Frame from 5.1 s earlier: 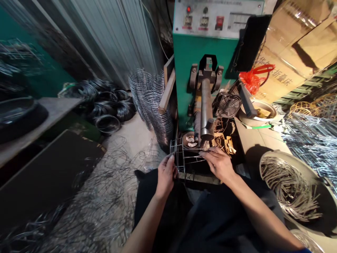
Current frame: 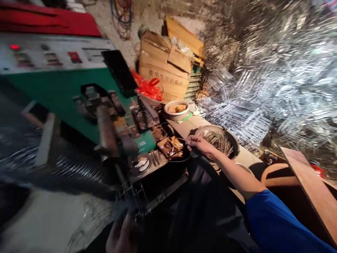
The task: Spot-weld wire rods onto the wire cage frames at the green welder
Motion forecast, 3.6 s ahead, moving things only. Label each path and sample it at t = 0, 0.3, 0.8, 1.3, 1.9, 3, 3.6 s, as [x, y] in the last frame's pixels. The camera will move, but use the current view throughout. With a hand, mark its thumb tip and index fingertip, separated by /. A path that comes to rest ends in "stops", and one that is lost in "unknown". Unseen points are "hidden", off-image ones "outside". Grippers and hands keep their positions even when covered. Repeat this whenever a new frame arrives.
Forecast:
wire cage frame: hidden [137, 200] [135, 195] [137, 187] [135, 181] [132, 174] [134, 173]
curved wire rod: [184, 155] [155, 173] [153, 178] [152, 174] [150, 169] [147, 163] [146, 162]
right hand: [188, 142]/[190, 143] [167, 164]/[173, 168] [162, 167]/[175, 169] [161, 163]/[172, 164] [157, 158]/[168, 160] [154, 152]/[165, 153] [154, 152]/[164, 154]

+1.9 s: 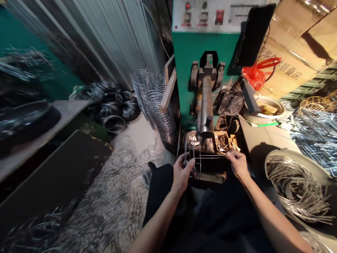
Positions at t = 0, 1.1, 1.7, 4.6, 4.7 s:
wire cage frame: [200, 157] [201, 150] [203, 150] hidden hidden
curved wire rod: [213, 156] [213, 149] [214, 147] hidden hidden
left hand: [194, 160]/[189, 153] [195, 150]/[191, 146] [196, 149]/[192, 145] unknown
right hand: [226, 153]/[234, 161] [227, 145]/[235, 153] [227, 144]/[233, 153] outside outside

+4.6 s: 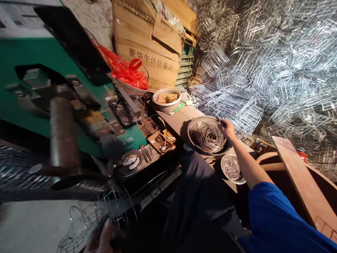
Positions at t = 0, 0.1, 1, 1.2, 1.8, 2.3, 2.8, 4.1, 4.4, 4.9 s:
wire cage frame: hidden hidden [113, 206] [113, 204] [110, 194] [113, 194] [114, 190] [132, 225] [119, 216] [115, 196]
curved wire rod: [218, 125] [219, 123] [128, 187] [128, 185] [124, 177] [125, 174] [128, 170] hidden hidden hidden
right hand: [218, 124]/[217, 126] [221, 118]/[219, 120] [137, 176]/[155, 171] [136, 174]/[154, 170] [130, 166]/[150, 161] [132, 161]/[149, 157] [132, 158]/[150, 154] [154, 183]/[160, 178] [142, 185]/[147, 179] [137, 162]/[148, 158]

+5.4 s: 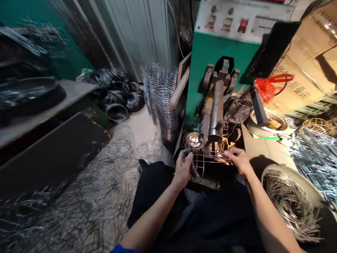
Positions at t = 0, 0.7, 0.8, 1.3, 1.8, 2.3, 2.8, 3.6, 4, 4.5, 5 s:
wire cage frame: [202, 160] [203, 158] [203, 158] [203, 157] [204, 158] [203, 154] [204, 152] [204, 231] [202, 222] [206, 215] [205, 205]
left hand: [193, 153]/[191, 150] [193, 151]/[192, 149] [193, 150]/[193, 149] [194, 153]/[193, 151] [195, 152]/[194, 151] [195, 147]/[194, 148] [195, 144]/[195, 145] [191, 186]/[192, 179] [194, 177]/[196, 176] [198, 162]/[200, 163] [195, 153]/[197, 156]
right hand: [224, 151]/[232, 159] [224, 150]/[234, 156] [224, 149]/[234, 156] [227, 150]/[234, 154] [223, 154]/[228, 162] [221, 150]/[227, 157] [221, 147]/[228, 154] [211, 183]/[211, 185] [219, 187]/[215, 177] [221, 169]/[219, 162] [220, 160]/[215, 156]

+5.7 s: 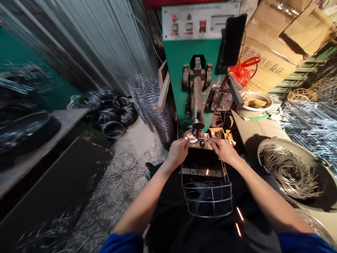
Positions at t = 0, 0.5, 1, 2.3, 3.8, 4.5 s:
wire cage frame: [206, 186] [205, 184] [217, 189] [198, 163] [183, 148] [183, 143]
short wire piece: hidden hidden hidden [311, 225] [198, 141] [200, 138]
left hand: [187, 143]/[190, 146] [186, 145]/[189, 147] [188, 165]/[187, 158] [199, 183]/[188, 178] [187, 166]/[177, 165] [184, 160]/[176, 158]
right hand: [210, 143]/[205, 141] [210, 144]/[205, 140] [229, 160]/[223, 153] [309, 219]/[306, 219] [200, 144]/[195, 144] [202, 138]/[201, 140]

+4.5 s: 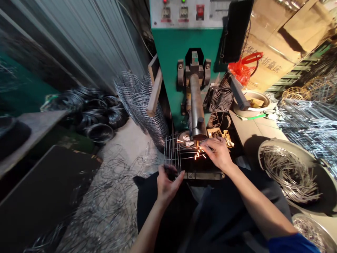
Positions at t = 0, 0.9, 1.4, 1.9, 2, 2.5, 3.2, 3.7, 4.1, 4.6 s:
wire cage frame: [180, 153] [219, 220] [212, 206] [209, 205] [204, 203] [197, 180] [186, 171] [183, 164] [180, 160] [181, 159]
short wire piece: hidden hidden hidden hidden [311, 233] [220, 175] [204, 163] [200, 155] [198, 151] [202, 151]
left hand: [182, 172]/[172, 170] [194, 228]/[192, 210] [217, 251]/[216, 246] [213, 238]/[203, 211] [209, 228]/[202, 210] [188, 187]/[188, 180] [174, 174]/[180, 173] [169, 168]/[175, 166] [166, 164]/[173, 161] [165, 162]/[172, 159]

